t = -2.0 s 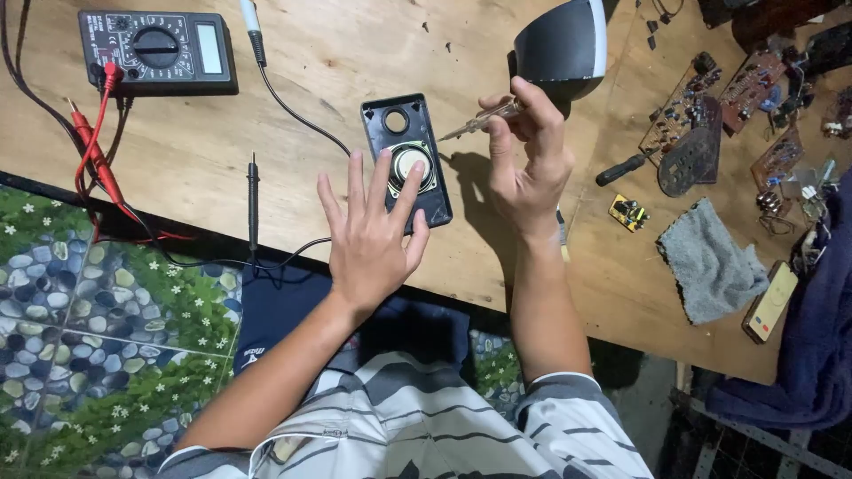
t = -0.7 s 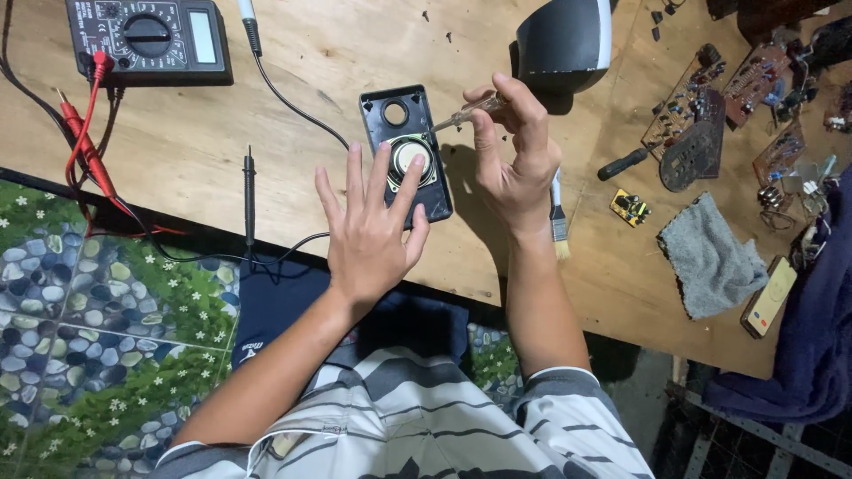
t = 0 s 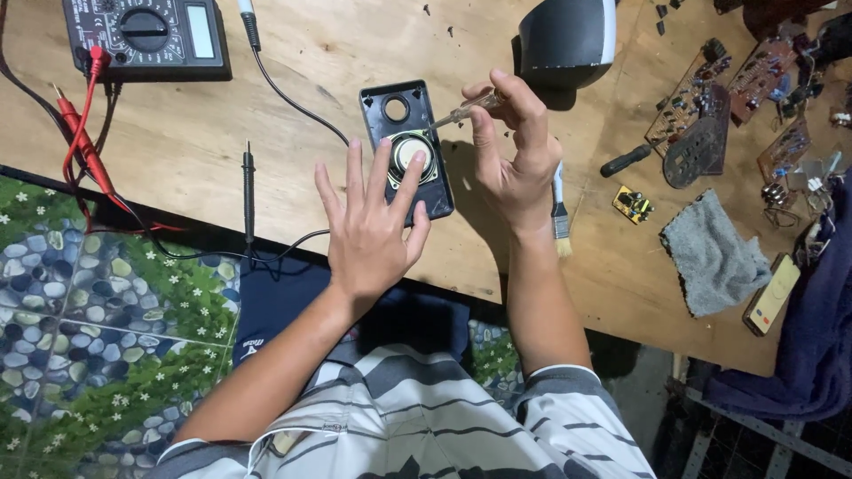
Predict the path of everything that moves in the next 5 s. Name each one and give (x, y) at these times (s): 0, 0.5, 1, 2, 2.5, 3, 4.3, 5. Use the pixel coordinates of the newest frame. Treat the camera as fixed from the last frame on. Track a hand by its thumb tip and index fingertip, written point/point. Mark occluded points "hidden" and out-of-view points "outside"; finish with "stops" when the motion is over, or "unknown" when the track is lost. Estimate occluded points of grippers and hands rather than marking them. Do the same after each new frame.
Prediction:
clear-handled screwdriver: (473, 108) (471, 109) (471, 109) (469, 113) (465, 116) (458, 112) (522, 107) (447, 137)
left hand: (421, 203)/(423, 154) (421, 203)/(423, 154) (420, 202)/(424, 155) (420, 202)/(422, 154) (421, 202)/(423, 154) (421, 202)/(423, 154) (412, 184)/(396, 146) (421, 193)/(409, 158)
right hand: (476, 112)/(500, 76) (476, 112)/(497, 77) (476, 112)/(497, 77) (474, 112)/(496, 83) (465, 113)/(482, 82) (443, 115)/(482, 71) (509, 99)/(577, 58) (426, 139)/(429, 142)

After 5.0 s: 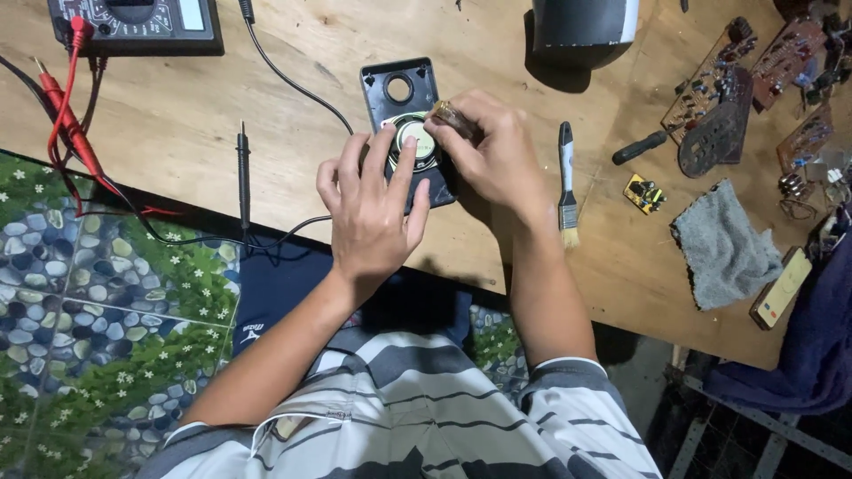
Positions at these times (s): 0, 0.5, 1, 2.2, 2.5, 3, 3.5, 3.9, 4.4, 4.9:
clear-handled screwdriver: (453, 120) (445, 112) (460, 103) (440, 98) (437, 107) (431, 123) (428, 128) (430, 129) stops
right hand: (430, 121)/(434, 125) (434, 118)/(447, 127) (452, 109)/(464, 117) (442, 110)/(436, 103) (449, 111)/(437, 98) (439, 118)/(437, 102) (442, 113)/(439, 103) (446, 117)/(441, 106) (441, 125)/(431, 114) (446, 126)/(433, 115)

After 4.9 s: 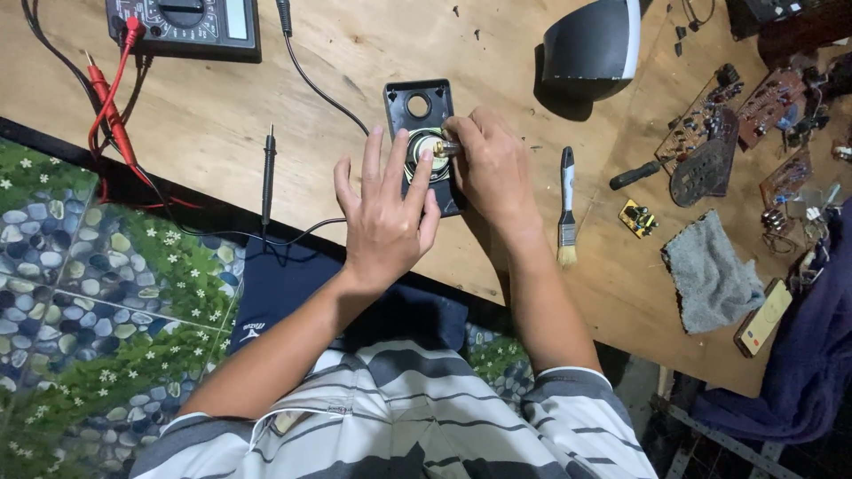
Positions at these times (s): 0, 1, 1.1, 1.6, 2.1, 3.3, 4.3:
clear-handled screwdriver: (449, 148) (479, 127) (496, 121) (500, 113) (495, 117) (453, 127) (443, 104)
right hand: (459, 143)/(448, 132) (477, 126)/(468, 120) (498, 119)/(488, 113) (506, 119)/(495, 119) (495, 121)/(499, 126) (454, 133)/(453, 124) (452, 123)/(461, 116)

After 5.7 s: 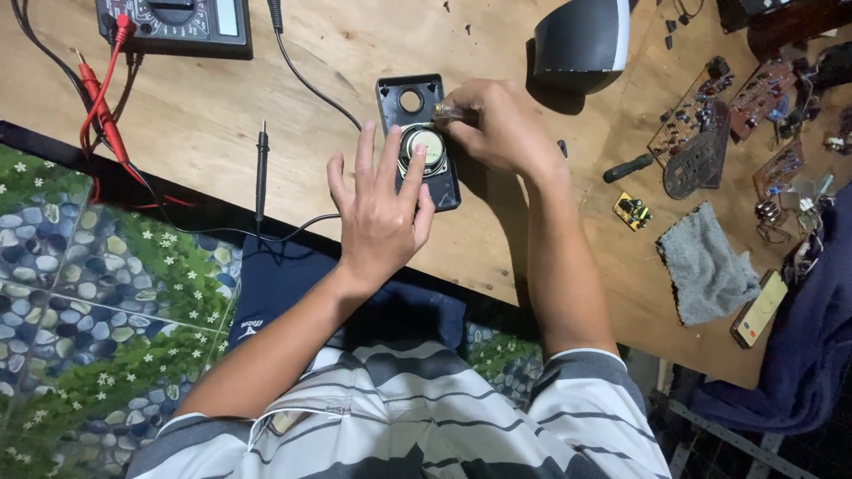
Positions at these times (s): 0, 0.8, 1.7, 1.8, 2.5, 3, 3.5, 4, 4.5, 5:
clear-handled screwdriver: (451, 112) (515, 94) (509, 117) (510, 116) (499, 118) (497, 118) stops
right hand: (454, 121)/(446, 120) (504, 85)/(496, 80) (491, 120)/(495, 112) (490, 119)/(493, 112) (482, 120)/(485, 115) (478, 119)/(481, 112) stops

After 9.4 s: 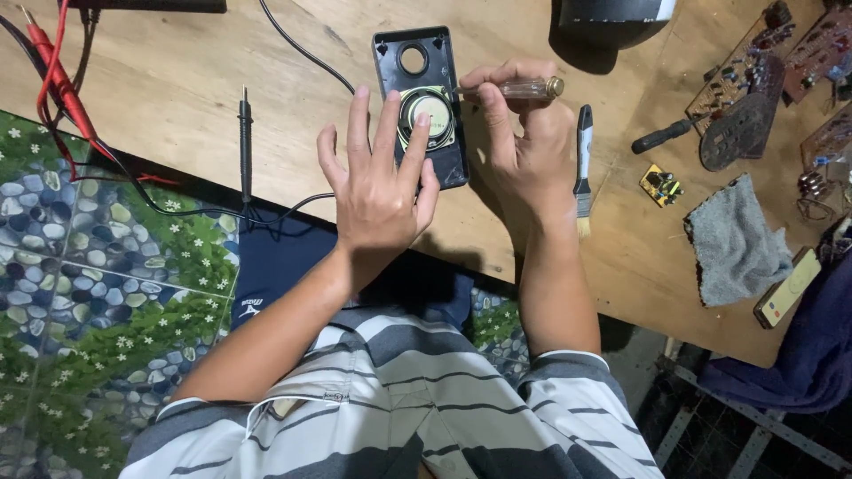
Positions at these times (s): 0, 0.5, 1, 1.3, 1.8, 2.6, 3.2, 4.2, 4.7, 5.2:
clear-handled screwdriver: (510, 89) (508, 88) (507, 88) (509, 86) (508, 84) (498, 72) (493, 61) (483, 59) (485, 64) (487, 65)
right hand: (489, 89)/(493, 80) (487, 87)/(492, 77) (486, 86)/(484, 79) (489, 82)/(487, 78) (485, 81)/(484, 77) (471, 73)/(481, 68) (465, 59)/(474, 59) (486, 45)/outside (475, 48)/(494, 3) (470, 52)/(500, 12)

